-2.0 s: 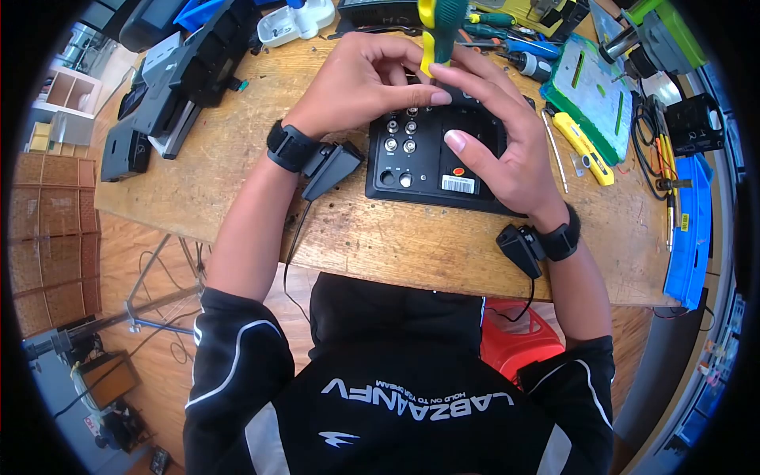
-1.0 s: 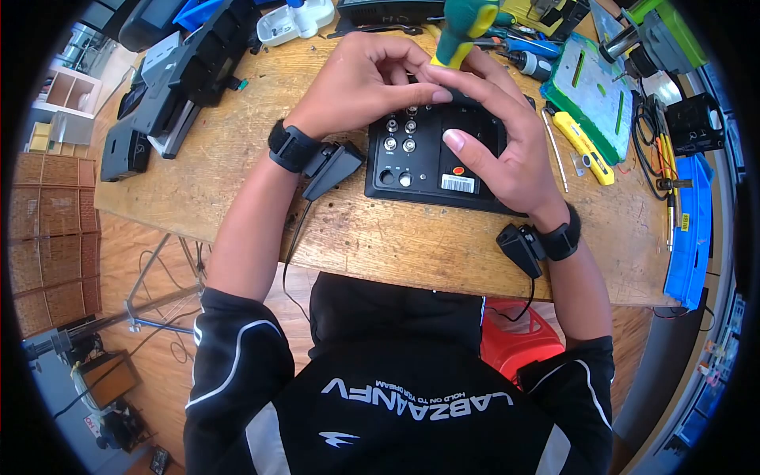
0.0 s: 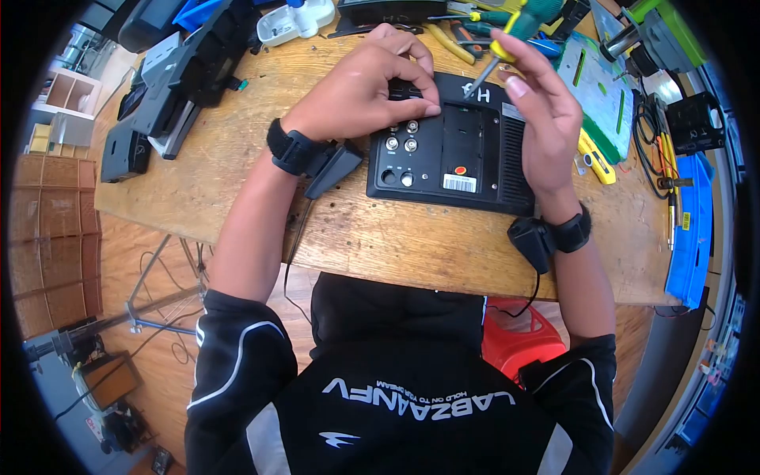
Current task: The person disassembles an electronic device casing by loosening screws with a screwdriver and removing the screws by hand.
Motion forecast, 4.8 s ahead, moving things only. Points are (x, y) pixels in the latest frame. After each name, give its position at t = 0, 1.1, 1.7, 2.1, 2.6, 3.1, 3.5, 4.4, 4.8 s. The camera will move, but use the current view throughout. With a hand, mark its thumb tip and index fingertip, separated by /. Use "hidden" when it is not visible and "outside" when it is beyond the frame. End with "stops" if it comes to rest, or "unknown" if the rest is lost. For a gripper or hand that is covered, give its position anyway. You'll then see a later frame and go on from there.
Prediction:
green and yellow screwdriver: (513, 36) (522, 43) (514, 45) (514, 45) (495, 61) (450, 107) (452, 110) (458, 118) (462, 120)
small silver screw: (437, 106) (320, 9) (316, 44) (317, 44) hidden hidden hidden hidden hidden
left hand: (426, 111)/(432, 99) (313, 11)/(312, 5) (309, 49)/(306, 40) (309, 50)/(305, 41) (311, 35)/(309, 29) (403, 118)/(408, 111) (414, 140)/(423, 124) (409, 158)/(420, 144) (412, 160)/(420, 147)
right hand: (510, 82)/(500, 39) (519, 73)/(509, 40) (522, 75)/(508, 44) (521, 76)/(506, 45) (487, 89)/(484, 70) (440, 151)/(456, 132) (438, 155)/(455, 133) (440, 162)/(459, 149) (446, 164)/(468, 154)

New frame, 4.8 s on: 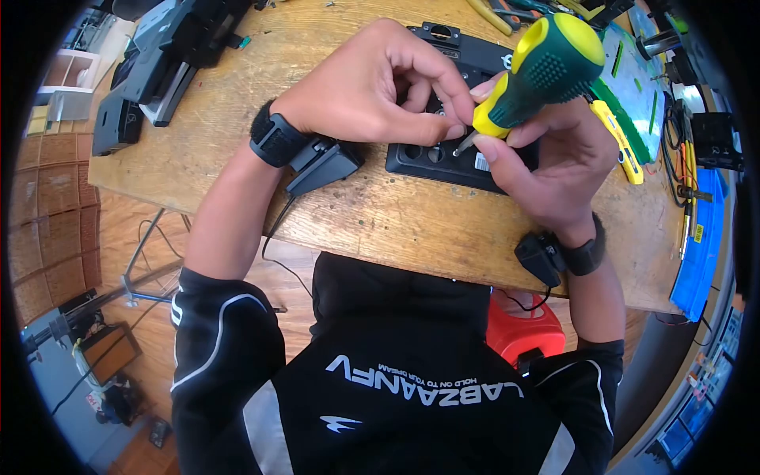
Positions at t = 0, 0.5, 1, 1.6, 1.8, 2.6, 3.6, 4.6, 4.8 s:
green and yellow screwdriver: (511, 95) (515, 101) (503, 98) (499, 95) (493, 97) (499, 98) (495, 93) (511, 103) (503, 92)
left hand: (445, 134)/(456, 119) (446, 133)/(466, 126) (457, 148)/(472, 128) (455, 148)/(460, 130) (463, 147)/(459, 119) (448, 152)/(456, 108) (451, 144)/(458, 97) (466, 144)/(472, 125) (448, 152)/(468, 118)
right hand: (486, 143)/(516, 135) (477, 147)/(512, 141) (484, 151)/(499, 72) (488, 151)/(488, 79) (487, 153)/(492, 72) (509, 139)/(502, 65) (480, 153)/(495, 65) (475, 157)/(496, 66) (489, 135)/(492, 72)

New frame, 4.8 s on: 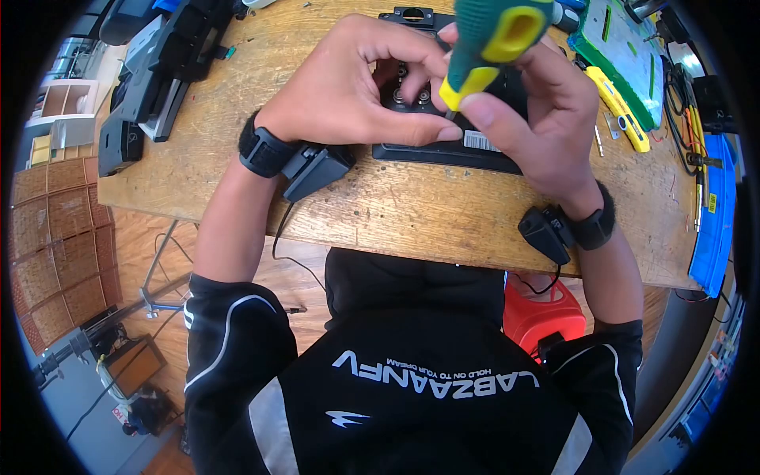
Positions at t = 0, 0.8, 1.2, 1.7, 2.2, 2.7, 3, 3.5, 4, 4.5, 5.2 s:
green and yellow screwdriver: (475, 62) (505, 56) (544, 24) (536, 26) (530, 30) (526, 30) (525, 31) (522, 34) stops
small silver screw: hidden (445, 130) (437, 76) (301, 3) (307, 2) hidden hidden hidden hidden hidden hidden
left hand: (430, 132)/(445, 94) (451, 124)/(461, 99) (430, 81)/(426, 67) (287, 5)/(289, 4) (299, 7)/(298, 6) (299, 10)/outside (309, 2)/(306, 0) (310, 9)/(307, 2) (293, 5)/(290, 2) (290, 7)/(283, 0) (302, 9)/outside
right hand: (466, 108)/(460, 43) (470, 104)/(457, 52) (564, 30)/(515, 5) (552, 30)/(511, 10) (541, 30)/(499, 14) (534, 31)/(493, 16) (532, 34)/(492, 17) (528, 35)/(490, 18) stops

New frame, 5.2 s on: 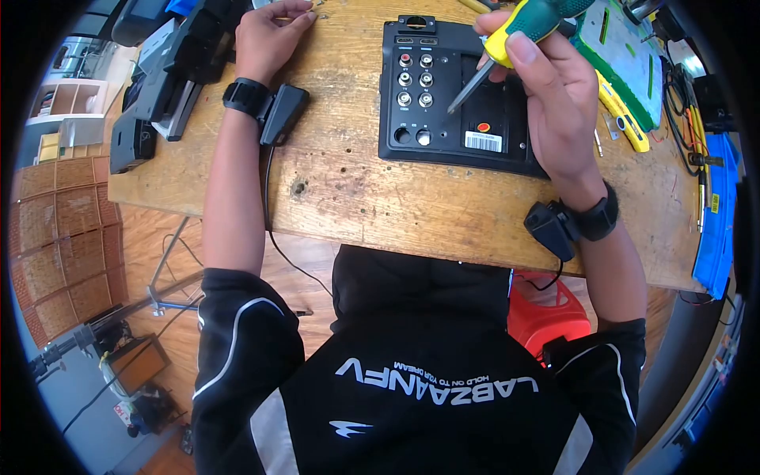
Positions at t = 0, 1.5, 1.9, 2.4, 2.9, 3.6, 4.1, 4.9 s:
green and yellow screwdriver: (509, 38) (545, 10) (555, 19) (571, 11) (579, 70) (557, 89) (553, 89) (541, 81)
left hand: (311, 17)/(305, 5) (297, 7)/(291, 11) (297, 10)/(275, 31) (287, 12)/(278, 33) (312, 21)/(303, 23) outside (397, 24)/(392, 25) (397, 29)/(395, 29)
right hand: (513, 40)/(483, 22) (526, 11)/(519, 12) (540, 18)/(527, 9) (566, 6)/(544, 7) (548, 85)/(550, 62) (505, 123)/(539, 89) (502, 132)/(536, 95) (526, 127)/(523, 75)

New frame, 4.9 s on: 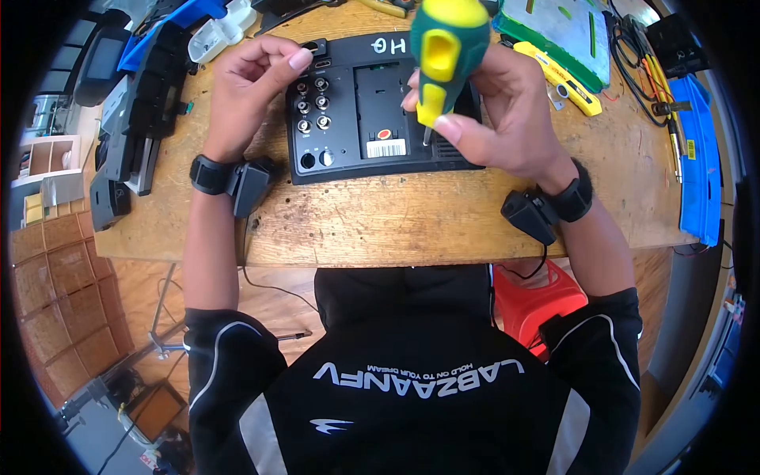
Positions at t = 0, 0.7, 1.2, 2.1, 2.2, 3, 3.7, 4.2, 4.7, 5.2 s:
green and yellow screwdriver: (439, 74) (457, 70) (442, 81) (424, 71) (414, 73) (414, 77) (410, 74) (434, 74) (469, 57) (469, 47)
left hand: (302, 60)/(303, 59) (420, 148)/(409, 123) (434, 140)/(427, 116) (424, 132)/(412, 114) (426, 139)/(412, 122) (425, 135)/(416, 114) (424, 143)/(425, 119) (424, 142)/(422, 116) (424, 152)/(432, 128) (433, 149)/(419, 133)
right hand: (433, 125)/(419, 73) (440, 125)/(397, 82) (417, 143)/(397, 75) (422, 130)/(405, 72) (419, 129)/(409, 88) (422, 140)/(405, 65) (413, 137)/(404, 73) (427, 143)/(411, 83) (470, 46)/(435, 46) (465, 38)/(438, 35)

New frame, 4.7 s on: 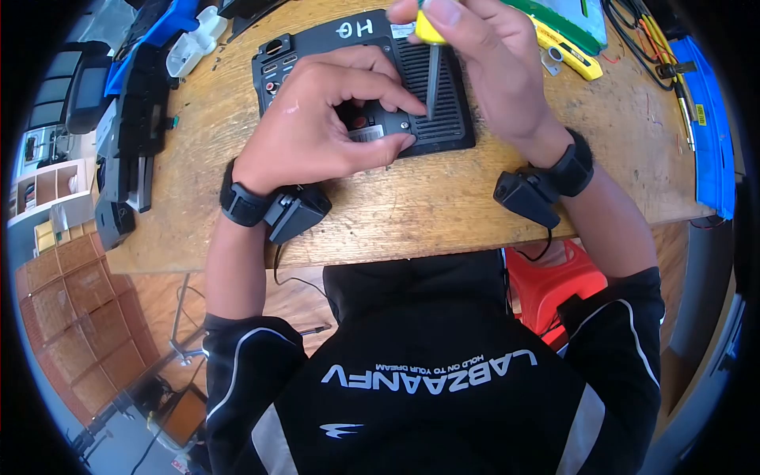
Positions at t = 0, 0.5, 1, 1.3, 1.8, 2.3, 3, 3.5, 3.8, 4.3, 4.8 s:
green and yellow screwdriver: (431, 24) (433, 13) (430, 18) (426, 17) (427, 18) (426, 18) (427, 16) (430, 0) stops
small silver screw: (404, 125) (404, 125) (404, 125) (404, 125) (404, 125) (404, 125) (414, 106) (295, 15) (215, 41) (199, 62) hidden
left hand: (402, 136)/(407, 109) (412, 131)/(394, 116) (407, 136)/(399, 115) (402, 133)/(403, 120) (409, 132)/(393, 118) (411, 147)/(399, 119) (402, 118)/(390, 108) (286, 23)/(292, 14) (209, 46)/(214, 40) (196, 65)/(196, 64) (204, 69)/(201, 69)
right hand: (427, 11)/(392, 18) (424, 4)/(398, 8) (417, 9)/(395, 10) (415, 5)/(393, 10) (415, 8)/(395, 12) (412, 9)/(394, 14) (423, 5)/(400, 8) (412, 14)/(391, 12) stops

